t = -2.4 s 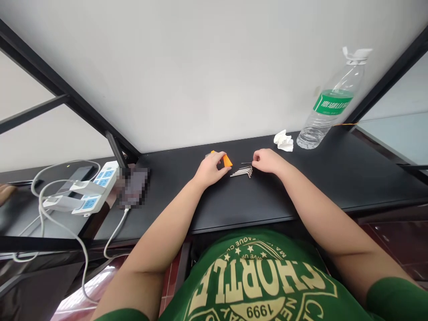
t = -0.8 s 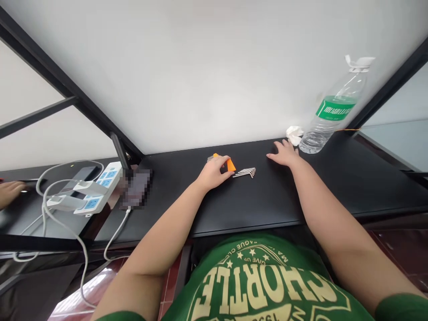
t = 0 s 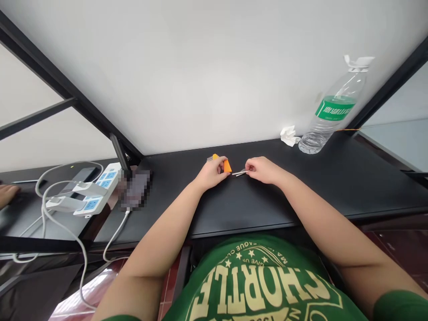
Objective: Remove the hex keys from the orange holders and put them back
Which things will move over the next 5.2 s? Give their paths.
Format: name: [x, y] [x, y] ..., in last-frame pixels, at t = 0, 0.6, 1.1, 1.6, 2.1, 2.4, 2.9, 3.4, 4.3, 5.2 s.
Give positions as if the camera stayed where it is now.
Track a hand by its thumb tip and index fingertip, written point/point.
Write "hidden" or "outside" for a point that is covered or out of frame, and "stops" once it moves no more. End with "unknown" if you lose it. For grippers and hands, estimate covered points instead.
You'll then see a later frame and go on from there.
orange hex key holder: [227, 167] [227, 165] [233, 169] [227, 167] [228, 167] [227, 167] [230, 168] [227, 167] [233, 173] [229, 169]
left hand: [228, 174]/[229, 162] [229, 172]/[229, 160] [234, 175]/[234, 165] [230, 174]/[230, 162] [231, 175]/[230, 162] [230, 175]/[230, 163] [234, 176]/[233, 165] [230, 174]/[230, 163] [236, 179]/[236, 171] [232, 177]/[232, 165]
right hand: [250, 173]/[248, 173] [248, 165]/[244, 168] [243, 172]/[238, 173] [250, 172]/[248, 175] [252, 172]/[250, 175] [248, 169]/[247, 172] [242, 170]/[237, 174] [253, 176]/[254, 176] [243, 172]/[235, 174] [253, 168]/[253, 172]

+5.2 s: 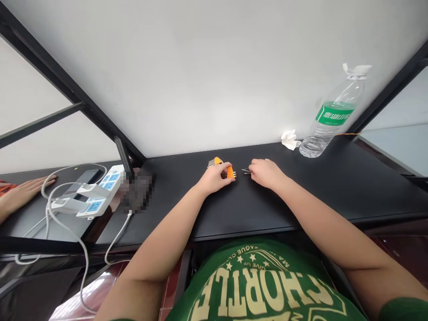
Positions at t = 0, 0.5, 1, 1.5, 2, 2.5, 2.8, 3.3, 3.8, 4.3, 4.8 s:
thin silver hex key: hidden hidden hidden [249, 175] [249, 176] [245, 165] [241, 168] [239, 172] [244, 167] hidden hidden
right hand: [254, 172]/[254, 175] [247, 172]/[244, 175] [244, 174]/[238, 177] [256, 177]/[256, 179] [253, 178]/[254, 180] [249, 168]/[245, 166] [247, 167]/[241, 170] [243, 173]/[239, 176] [245, 166]/[246, 169] [257, 178]/[258, 177] [256, 176]/[257, 175]

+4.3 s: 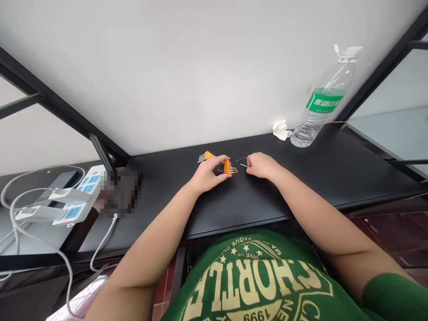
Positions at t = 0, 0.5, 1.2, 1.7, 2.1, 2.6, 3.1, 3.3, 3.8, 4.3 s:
small silver hex key: [243, 165] [244, 164] [233, 158] [236, 156] [238, 154] [235, 156] [230, 160] [230, 161] [231, 163] [232, 165]
right hand: [249, 171]/[250, 170] [248, 169]/[249, 168] [233, 167]/[232, 170] [238, 166]/[241, 169] [239, 165]/[241, 168] [238, 166]/[240, 170] [241, 164]/[231, 160] [239, 164]/[234, 166] [238, 163]/[235, 167] [235, 165]/[231, 166]

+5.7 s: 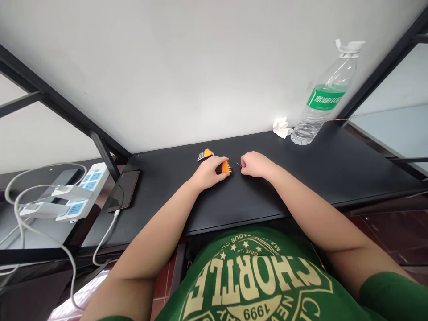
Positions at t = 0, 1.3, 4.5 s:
smartphone with white cable: [124, 190] [124, 190] [71, 247]
tiny hex key: [239, 164] [230, 162] hidden
left hand: [228, 174]/[229, 160] [228, 175]/[231, 162] [96, 260]/[61, 253]
right hand: [244, 171]/[245, 170] [236, 163]/[233, 168] [229, 174]/[225, 159]

